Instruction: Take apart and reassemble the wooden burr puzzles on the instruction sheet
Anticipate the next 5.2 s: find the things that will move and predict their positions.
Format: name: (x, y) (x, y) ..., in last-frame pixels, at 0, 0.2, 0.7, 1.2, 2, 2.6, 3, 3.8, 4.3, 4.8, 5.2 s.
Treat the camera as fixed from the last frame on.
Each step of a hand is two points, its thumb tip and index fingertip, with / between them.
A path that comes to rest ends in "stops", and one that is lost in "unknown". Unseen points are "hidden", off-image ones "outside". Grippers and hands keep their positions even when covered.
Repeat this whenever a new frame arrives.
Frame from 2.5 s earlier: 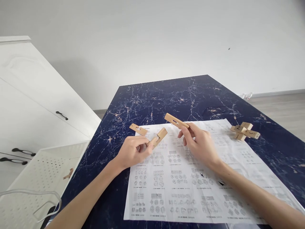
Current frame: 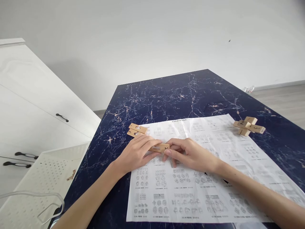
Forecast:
flat wooden puzzle piece with notch: (134, 134) (134, 134) (134, 134) (143, 137) (138, 135) (141, 136) (133, 132) stops
flat wooden puzzle piece with oval slot: (159, 148) (155, 142) (156, 149) (149, 152) (139, 144) (140, 143) (130, 139) stops
left hand: (159, 153)/(161, 143) (156, 148)/(161, 137) (158, 148)/(154, 151) (156, 148)/(150, 135) (148, 144)/(137, 119) (149, 139)/(145, 125) (157, 149)/(158, 138) (156, 147)/(158, 140) (156, 148)/(159, 141) (156, 148)/(159, 143) (156, 148)/(159, 143)
right hand: (165, 151)/(165, 158) (165, 150)/(165, 156) (166, 150)/(165, 156) (166, 151)/(165, 156) (167, 151)/(166, 156) (168, 146)/(169, 154) (192, 118)/(190, 118) (226, 110)/(228, 108) (227, 109)/(225, 112) (225, 114)/(224, 117) (224, 113)/(223, 116)

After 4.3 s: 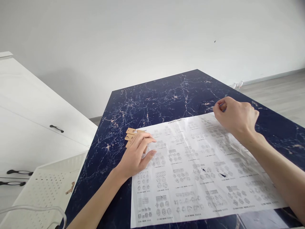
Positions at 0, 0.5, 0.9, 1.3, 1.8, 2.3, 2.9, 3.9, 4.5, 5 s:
pale wooden burr puzzle bar: hidden hidden hidden hidden hidden hidden hidden (232, 130) (234, 129) (219, 130)
left hand: (155, 151)/(156, 143) (155, 151)/(157, 145) (155, 151)/(157, 146) (155, 150)/(157, 146) (155, 150)/(157, 146) (155, 150)/(157, 147) (155, 150)/(157, 148) (156, 150)/(157, 152) stops
right hand: (218, 107)/(217, 109) (217, 111)/(217, 114) (216, 110)/(216, 113) (215, 112)/(216, 114) (217, 110)/(216, 113) (215, 110)/(215, 112) (215, 111)/(215, 112) (190, 120)/(189, 123) (195, 118)/(194, 120) (180, 135)/(179, 138)

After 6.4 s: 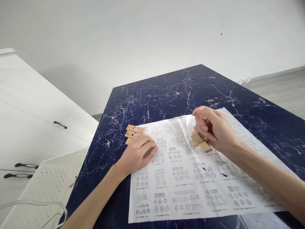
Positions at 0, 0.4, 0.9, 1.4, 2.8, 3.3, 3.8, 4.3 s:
pale wooden burr puzzle bar: (200, 141) (194, 153) (185, 170) (165, 154) (162, 160) (160, 164) (162, 162) (163, 160)
left hand: (156, 148)/(156, 150) (168, 157)/(167, 152) (186, 176)/(176, 171) (162, 156)/(154, 162) (161, 158)/(164, 171) (155, 154)/(170, 170) (157, 154)/(169, 172) (154, 150)/(168, 172)
right hand: (194, 112)/(199, 123) (189, 121)/(191, 129) (173, 139)/(178, 151) (166, 147)/(169, 148) (168, 156)/(169, 153) (167, 160)/(169, 158) (166, 156)/(170, 157) (164, 153)/(168, 153)

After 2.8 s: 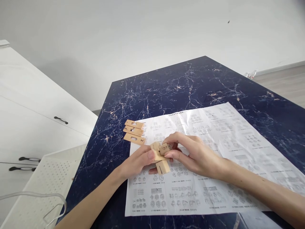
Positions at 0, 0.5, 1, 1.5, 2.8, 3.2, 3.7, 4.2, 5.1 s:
pale wooden burr puzzle bar: (159, 157) (157, 160) (159, 159) (160, 157) (154, 147) (152, 147) (156, 136) (156, 133) (157, 133)
pale notched wooden puzzle bar: hidden hidden hidden hidden (153, 143) (156, 138) (168, 123) (164, 133) (164, 133)
left hand: (158, 155)/(161, 168) (151, 150)/(168, 167) (153, 150)/(166, 169) (150, 147)/(166, 168) (149, 131)/(153, 158) (151, 131)/(158, 150) (153, 133)/(159, 146) (157, 136)/(164, 141) (155, 139)/(165, 149)
right hand: (165, 152)/(167, 149) (164, 157)/(167, 154) (163, 153)/(168, 153) (162, 150)/(166, 149) (162, 153)/(162, 151) (165, 146)/(164, 143) (172, 127)/(175, 128) (173, 128)/(174, 129) (166, 140)/(168, 154)

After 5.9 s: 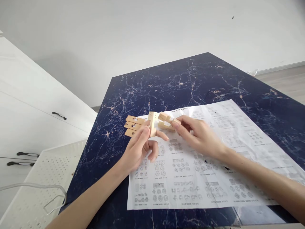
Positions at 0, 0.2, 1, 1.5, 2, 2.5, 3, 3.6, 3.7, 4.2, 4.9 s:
pale wooden burr puzzle bar: (152, 123) (149, 124) (155, 134) (147, 134) (143, 134) (139, 134) stops
pale notched wooden puzzle bar: (166, 127) (166, 127) (162, 130) (152, 131) (151, 123) (146, 130) stops
pale notched wooden puzzle bar: (168, 120) (173, 116) (167, 126) (158, 129) (158, 122) (154, 124) (153, 126) stops
left hand: (150, 127)/(159, 121) (152, 129)/(148, 120) (164, 140)/(155, 126) (160, 137)/(158, 132) (159, 138)/(161, 133) (167, 150)/(173, 151) (168, 155)/(171, 157) (164, 153)/(169, 155) (164, 153)/(168, 155) (152, 144)/(159, 145) (128, 124)/(130, 123)
right hand: (173, 124)/(176, 132) (176, 121)/(180, 126) (171, 132)/(176, 135) (171, 138)/(163, 134) (172, 136)/(168, 137) (175, 135)/(160, 129) (177, 136)/(172, 142) (175, 136)/(171, 144) (175, 136)/(170, 144) (175, 138)/(170, 146) (176, 139)/(171, 147)

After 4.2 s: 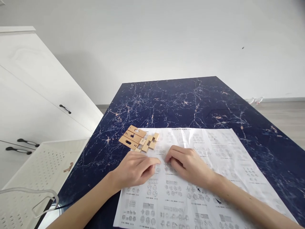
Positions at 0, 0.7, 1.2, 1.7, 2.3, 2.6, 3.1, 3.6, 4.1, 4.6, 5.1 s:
left hand: (151, 162)/(158, 164) (132, 135)/(134, 135) (132, 134)/(133, 132) (132, 134)/(133, 133) (128, 131)/(127, 127) (129, 131)/(129, 128) (138, 137)/(140, 128) (138, 136)/(137, 129) (138, 136)/(134, 131) (138, 137)/(133, 136) (138, 137)/(131, 136)

